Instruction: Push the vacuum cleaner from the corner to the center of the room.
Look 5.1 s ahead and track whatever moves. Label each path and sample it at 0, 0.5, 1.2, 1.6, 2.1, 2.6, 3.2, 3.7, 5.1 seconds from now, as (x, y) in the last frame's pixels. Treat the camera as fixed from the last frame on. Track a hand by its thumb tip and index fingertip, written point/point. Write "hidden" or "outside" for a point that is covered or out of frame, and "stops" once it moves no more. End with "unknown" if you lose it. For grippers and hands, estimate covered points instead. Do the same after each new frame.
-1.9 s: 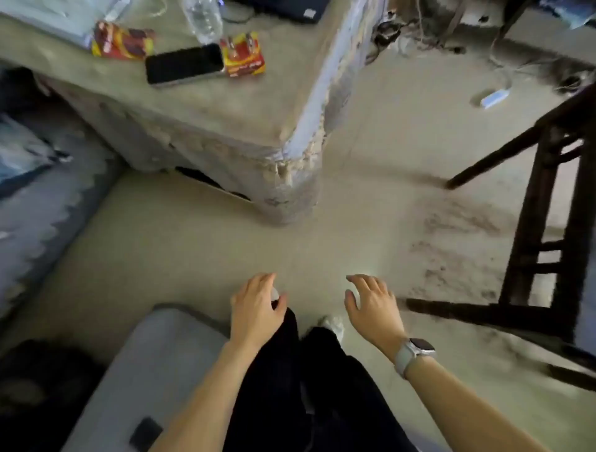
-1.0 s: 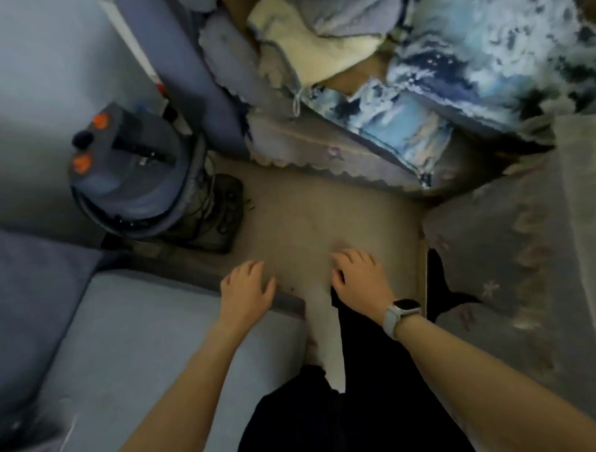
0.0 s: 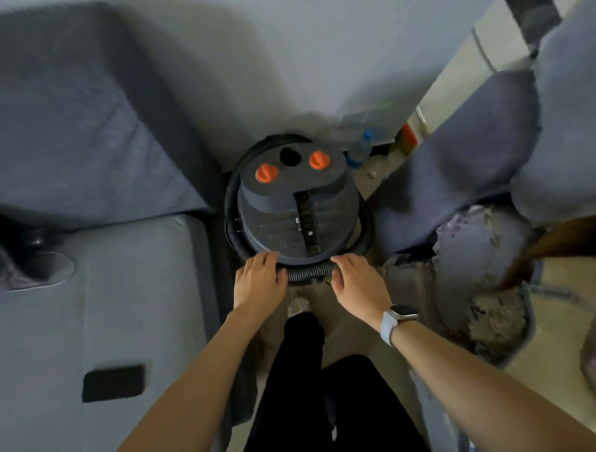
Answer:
grey canister vacuum cleaner with orange knobs: (298, 205) (295, 209) (300, 225) (287, 259) (314, 314) (314, 321) (320, 381) (319, 412) outside
left hand: (283, 270)/(276, 252) (318, 210)/(290, 199) (320, 233)/(297, 230) (312, 271)/(294, 270) (319, 372)/(301, 372) (314, 391)/(295, 371) outside outside outside
right hand: (336, 273)/(334, 260) (308, 189)/(301, 171) (317, 215)/(304, 202) (297, 249)/(279, 241) (328, 349)/(323, 313) (329, 359)/(334, 329) outside/(339, 415) outside outside

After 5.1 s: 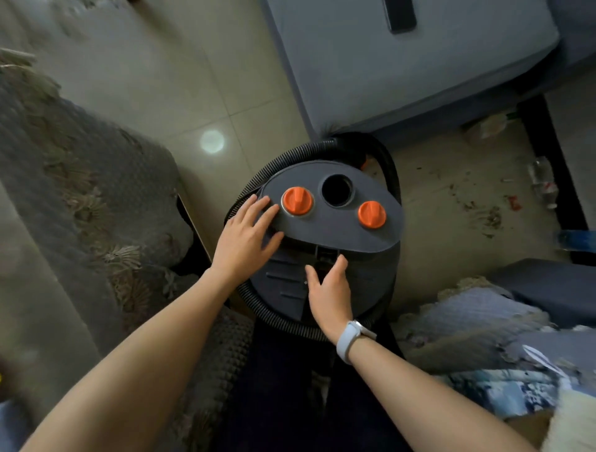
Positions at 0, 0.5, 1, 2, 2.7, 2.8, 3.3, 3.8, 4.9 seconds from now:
grey canister vacuum cleaner with orange knobs: (317, 242) (327, 240) (299, 243) (253, 227) (222, 193) (211, 178) (163, 98) (115, 17) outside
left hand: (281, 233)/(273, 212) (337, 198)/(318, 159) (291, 198)/(278, 173) (235, 222)/(222, 200) (191, 173)/(188, 153) (177, 152)/(172, 133) (130, 75)/(100, 52) outside outside
right hand: (309, 262)/(337, 248) (373, 203)/(394, 187) (340, 208)/(366, 189) (266, 222)/(287, 178) (230, 184)/(251, 142) (220, 163)/(239, 119) (164, 63)/(163, 8) outside outside

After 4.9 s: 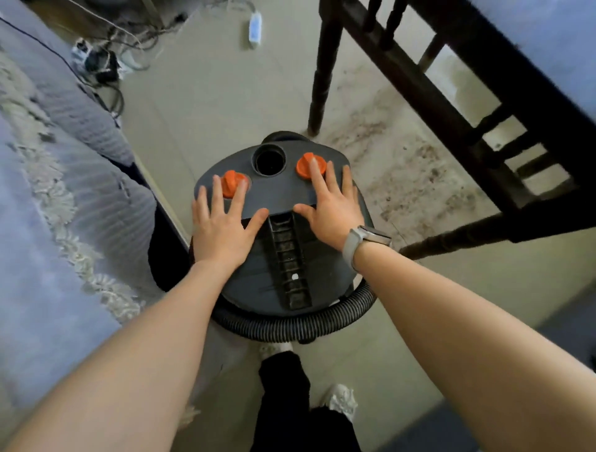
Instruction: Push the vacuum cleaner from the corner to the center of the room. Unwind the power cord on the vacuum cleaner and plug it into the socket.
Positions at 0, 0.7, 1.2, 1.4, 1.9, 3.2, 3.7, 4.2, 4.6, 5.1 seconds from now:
grey canister vacuum cleaner with orange knobs: (282, 238) (215, 129) (172, 58) (157, 35) outside outside outside outside outside outside
left hand: (264, 212)/(241, 178) (174, 80)/(152, 58) outside outside outside outside outside outside outside outside
right hand: (297, 202)/(317, 157) (202, 61)/(209, 22) outside outside outside outside outside outside outside outside

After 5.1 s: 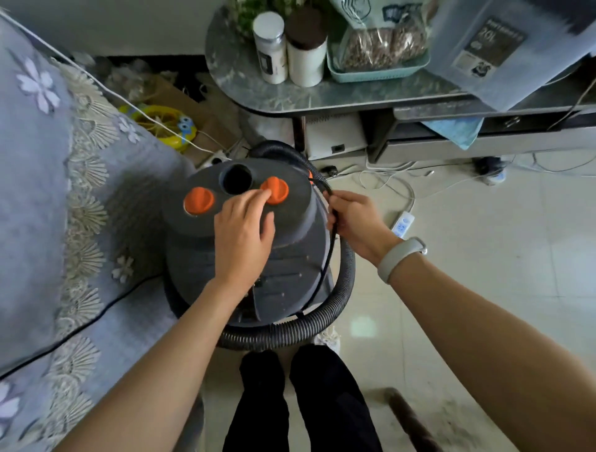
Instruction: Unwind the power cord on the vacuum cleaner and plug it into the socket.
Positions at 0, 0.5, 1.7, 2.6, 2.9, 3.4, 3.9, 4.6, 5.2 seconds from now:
black power cord with plug: (334, 219) (312, 209) (197, 242) (226, 251) (232, 241) (223, 283) (140, 320) (138, 229) (165, 235)
left hand: (271, 212)/(268, 191) (252, 203)/(245, 176) (166, 242)/(166, 246) (163, 268)/(166, 265) (175, 269)/(179, 258) (181, 287)/(180, 278) (96, 246)/(104, 245) (121, 269)/(128, 265) (153, 223)/(161, 218)
right hand: (330, 204)/(323, 202) (303, 183)/(294, 183) (253, 251)/(252, 259) (311, 274)/(301, 288) (312, 261)/(305, 273) (293, 287)/(292, 296) (208, 276)/(204, 277) (167, 234)/(177, 232) (195, 241)/(208, 240)

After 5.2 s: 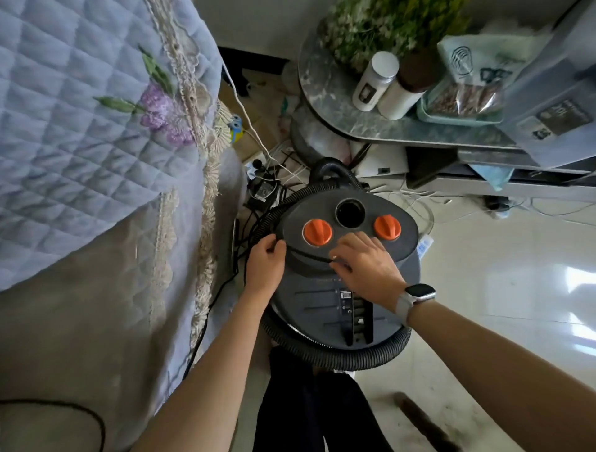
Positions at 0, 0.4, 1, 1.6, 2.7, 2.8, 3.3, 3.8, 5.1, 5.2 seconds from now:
black power cord with plug: (307, 255) (302, 273) (300, 277) (354, 192) (354, 164) (351, 159) (317, 245) (440, 364) (497, 311) (478, 326)
left hand: (282, 239)/(276, 232) (276, 204)/(277, 203) (324, 173)/(324, 169) (353, 182)/(343, 178) (340, 178)/(328, 167) (333, 166)/(325, 171) (310, 269)/(294, 269) (448, 374)/(447, 366) (501, 317)/(499, 308) (484, 328)/(479, 321)
right hand: (333, 263)/(334, 261) (321, 207)/(321, 188) (353, 203)/(349, 194) (372, 188)/(361, 184) (370, 154)/(372, 152) (366, 150)/(369, 145) (332, 221)/(332, 211) (410, 333)/(408, 330) (484, 268)/(465, 259) (468, 271)/(450, 265)

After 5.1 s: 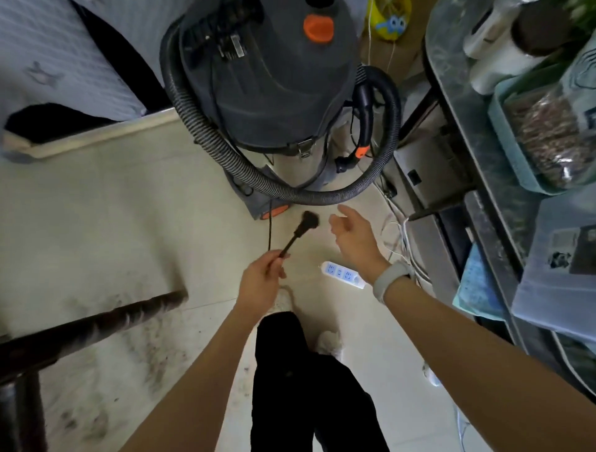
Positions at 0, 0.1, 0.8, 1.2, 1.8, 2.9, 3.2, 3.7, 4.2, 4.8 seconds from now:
black power cord with plug: (282, 252) (261, 252) (275, 207) (299, 191) (331, 191) (403, 387) (407, 451) (359, 360) (295, 307) (336, 284)
left hand: (276, 256)/(288, 256) (260, 256)/(268, 256) (273, 218)/(276, 209) (303, 204)/(298, 199) (306, 206)/(293, 208) (323, 418)/(342, 433) (327, 445)/(330, 441) (313, 332)/(313, 327) (313, 300)/(314, 295) (329, 292)/(323, 277)
right hand: (329, 214)/(334, 203) (322, 213)/(322, 202) (315, 190)/(310, 188) (311, 195)/(309, 194) (334, 187)/(338, 180) (420, 331)/(415, 341) (431, 440)/(425, 442) (353, 356)/(356, 365) (338, 273)/(332, 278) (354, 269)/(360, 265)

